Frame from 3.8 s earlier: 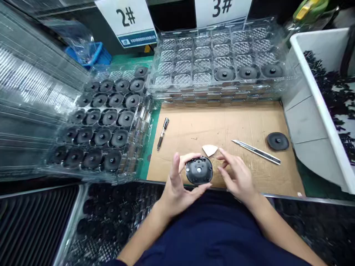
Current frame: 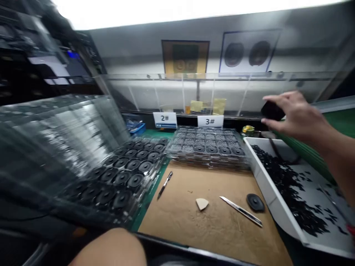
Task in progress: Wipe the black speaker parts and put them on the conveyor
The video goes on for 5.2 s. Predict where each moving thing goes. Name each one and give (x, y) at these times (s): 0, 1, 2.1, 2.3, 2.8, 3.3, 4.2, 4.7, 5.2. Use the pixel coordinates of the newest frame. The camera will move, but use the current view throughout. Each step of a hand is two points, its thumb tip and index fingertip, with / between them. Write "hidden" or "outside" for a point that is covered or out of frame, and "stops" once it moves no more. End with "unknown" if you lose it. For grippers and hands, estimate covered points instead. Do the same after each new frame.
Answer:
black oval speaker part: (272, 111) (209, 221) (175, 203) (175, 204) (175, 204) (177, 204) (186, 197) (190, 204) hidden
white wedge sponge: (202, 203) (202, 203) (192, 208) (188, 198) (180, 207) (181, 210) (189, 201) (195, 195) hidden
right hand: (262, 125)/(263, 104) (218, 219)/(200, 217) (195, 211)/(193, 208) (189, 202)/(188, 199) (183, 208)/(180, 208) (185, 205)/(182, 204) (187, 201)/(182, 196) (196, 204)/(190, 199) (193, 202)/(186, 200)

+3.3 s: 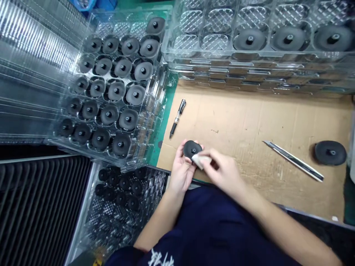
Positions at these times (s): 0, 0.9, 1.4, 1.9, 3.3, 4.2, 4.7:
black oval speaker part: (192, 150) (211, 158) (221, 178) hidden hidden (219, 191) (220, 188)
white wedge sponge: (200, 160) (220, 170) (245, 183) hidden hidden (253, 211) (258, 187)
left hand: (191, 156)/(186, 142) (217, 178)/(211, 151) (223, 195)/(215, 155) unknown
right hand: (205, 154)/(200, 151) (218, 185)/(206, 171) (239, 194)/(224, 179) (238, 202)/(217, 189) (254, 203)/(227, 194) (253, 204)/(233, 196) (251, 180)/(237, 170)

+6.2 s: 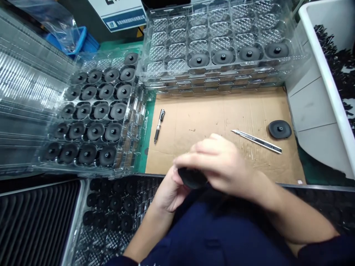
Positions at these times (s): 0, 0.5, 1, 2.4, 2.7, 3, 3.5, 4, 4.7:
black oval speaker part: (192, 177) (193, 168) (184, 175) (188, 171) (187, 168) (186, 165) (186, 160) (201, 166) (206, 178)
white wedge sponge: hidden (216, 146) hidden hidden hidden (206, 144) stops
left hand: (184, 174)/(195, 159) (175, 172)/(196, 150) (179, 166)/(188, 156) (184, 172)/(193, 155) unknown
right hand: (192, 165)/(178, 164) (217, 149)/(209, 144) (186, 161)/(172, 160) (196, 167)/(181, 164) (199, 155)/(185, 152) (211, 144)/(206, 138) (221, 150)/(213, 147) (224, 157)/(226, 155) (219, 185)/(226, 179)

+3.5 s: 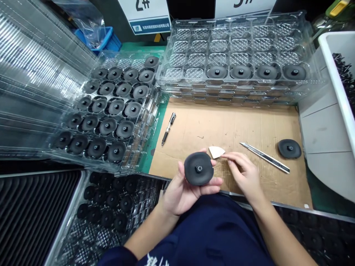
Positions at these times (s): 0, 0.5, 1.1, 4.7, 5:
black oval speaker part: (199, 168) (214, 177) (217, 190) hidden hidden
left hand: (183, 165)/(205, 153) (221, 201)/(198, 153) (226, 212)/(201, 148) (204, 143)/(209, 141) (208, 188)/(211, 153)
right hand: (230, 161)/(222, 158) (235, 170)/(237, 169) (231, 200)/(239, 194) outside (218, 198)/(212, 157)

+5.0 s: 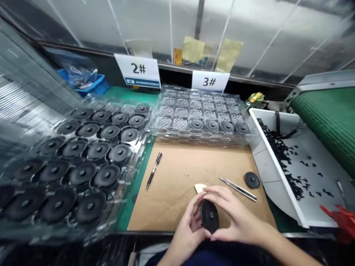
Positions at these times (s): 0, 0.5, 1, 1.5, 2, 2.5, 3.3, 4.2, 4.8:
black oval speaker part: (210, 216) (174, 211) (179, 185) (179, 184) (179, 185) (177, 184) (178, 186) (188, 203) (200, 203)
white wedge sponge: (200, 188) (200, 189) (194, 186) (186, 200) (183, 201) (180, 190) (180, 186) (181, 186) (206, 197)
left hand: (205, 232)/(202, 194) (170, 220)/(168, 200) (177, 188)/(173, 179) (179, 189)/(174, 179) (179, 189)/(174, 179) (178, 188)/(174, 178) (179, 189)/(175, 178) (193, 203)/(189, 188) (202, 207)/(195, 187)
right hand: (214, 242)/(204, 198) (201, 197)/(197, 185) (192, 182)/(190, 181) (186, 187)/(183, 189) (186, 187)/(182, 188) (181, 186)/(177, 188) (184, 183)/(179, 183) (192, 198)/(184, 197) (212, 203)/(202, 201)

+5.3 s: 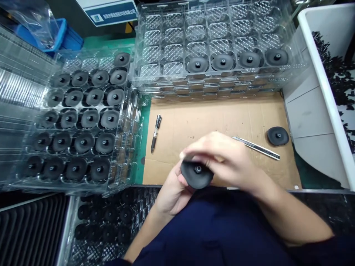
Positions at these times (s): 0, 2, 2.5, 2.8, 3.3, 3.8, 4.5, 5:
black oval speaker part: (197, 171) (189, 175) (193, 175) (191, 173) (186, 171) (185, 166) (192, 177) (192, 180)
white wedge sponge: (183, 156) (205, 145) (220, 143) (195, 158) (206, 161) (186, 185) (182, 162) (216, 152)
left hand: (191, 178)/(195, 150) (174, 177)/(191, 155) (177, 179)/(197, 157) unknown
right hand: (202, 158)/(189, 158) (208, 150)/(200, 145) (219, 153)/(210, 143) (197, 168)/(184, 166) (209, 158)/(204, 155) (188, 180)/(175, 178) (202, 163)/(188, 165) (216, 158)/(208, 153)

